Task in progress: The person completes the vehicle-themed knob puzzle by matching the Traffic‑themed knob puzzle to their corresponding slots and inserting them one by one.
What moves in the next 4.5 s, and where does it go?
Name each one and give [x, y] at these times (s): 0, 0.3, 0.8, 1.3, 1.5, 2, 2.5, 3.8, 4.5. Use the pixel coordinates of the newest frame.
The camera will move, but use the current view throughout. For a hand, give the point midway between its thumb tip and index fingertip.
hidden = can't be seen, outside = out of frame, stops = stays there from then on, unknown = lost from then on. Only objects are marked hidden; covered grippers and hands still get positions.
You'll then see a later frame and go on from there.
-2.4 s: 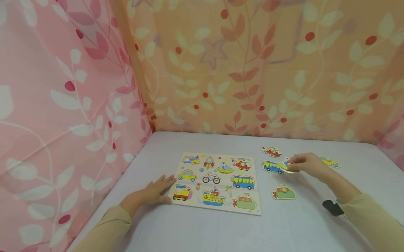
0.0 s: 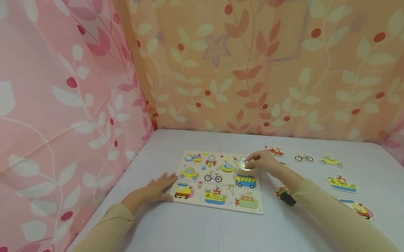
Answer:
yellow-green UFO puzzle piece: [244, 165] [239, 165] [232, 167] [227, 167] stops
right hand: [244, 164] [240, 165] [232, 167] [227, 166] [226, 167] [226, 168] [228, 170] [283, 147] [279, 148]

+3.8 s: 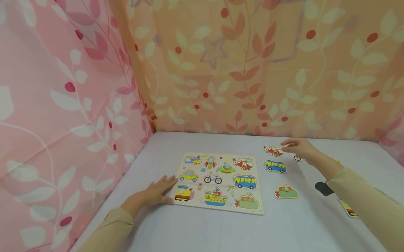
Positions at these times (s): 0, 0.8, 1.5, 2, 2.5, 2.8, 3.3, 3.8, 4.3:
red helicopter puzzle piece: [274, 151] [274, 151] [273, 151] [273, 151] [273, 152] [273, 149] [271, 152] [265, 154] [259, 156]
right hand: [282, 147] [277, 148] [274, 150] unknown

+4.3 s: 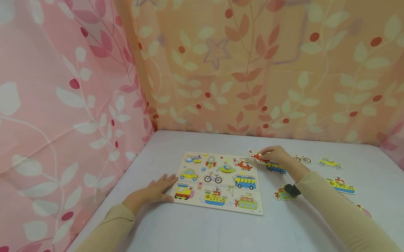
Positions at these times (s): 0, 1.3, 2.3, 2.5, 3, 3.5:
red helicopter puzzle piece: [259, 157] [244, 163] stops
right hand: [259, 155] [247, 161] [242, 164] [242, 164] [242, 164] [256, 156]

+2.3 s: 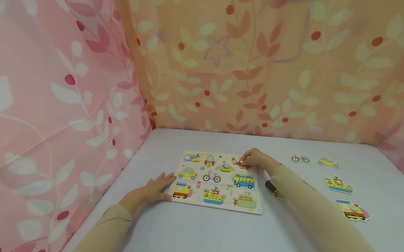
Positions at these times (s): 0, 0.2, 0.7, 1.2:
right hand: [241, 163] [241, 163] [241, 163] [256, 155]

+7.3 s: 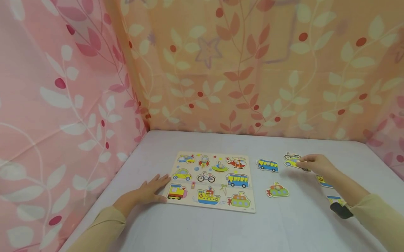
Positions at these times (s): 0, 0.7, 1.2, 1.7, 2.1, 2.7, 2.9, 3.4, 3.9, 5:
yellow car puzzle piece: [296, 163] [282, 166] [273, 167] [265, 167] [261, 167] [254, 169] [251, 170] [243, 170] [235, 170] [215, 174]
right hand: [299, 164] [284, 166] [275, 169] [267, 170] [262, 170] [255, 171] [252, 171] [244, 170] [236, 170] [216, 174]

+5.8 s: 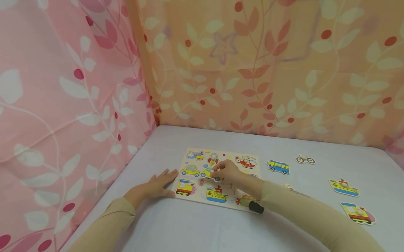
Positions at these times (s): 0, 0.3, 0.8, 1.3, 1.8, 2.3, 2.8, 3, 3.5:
yellow car puzzle piece: [210, 174] [205, 172] [199, 172] [195, 171] [191, 171] stops
right hand: [210, 174] [205, 173] [199, 172] [195, 170] [191, 170] [191, 172] [197, 166] [206, 163] [232, 159]

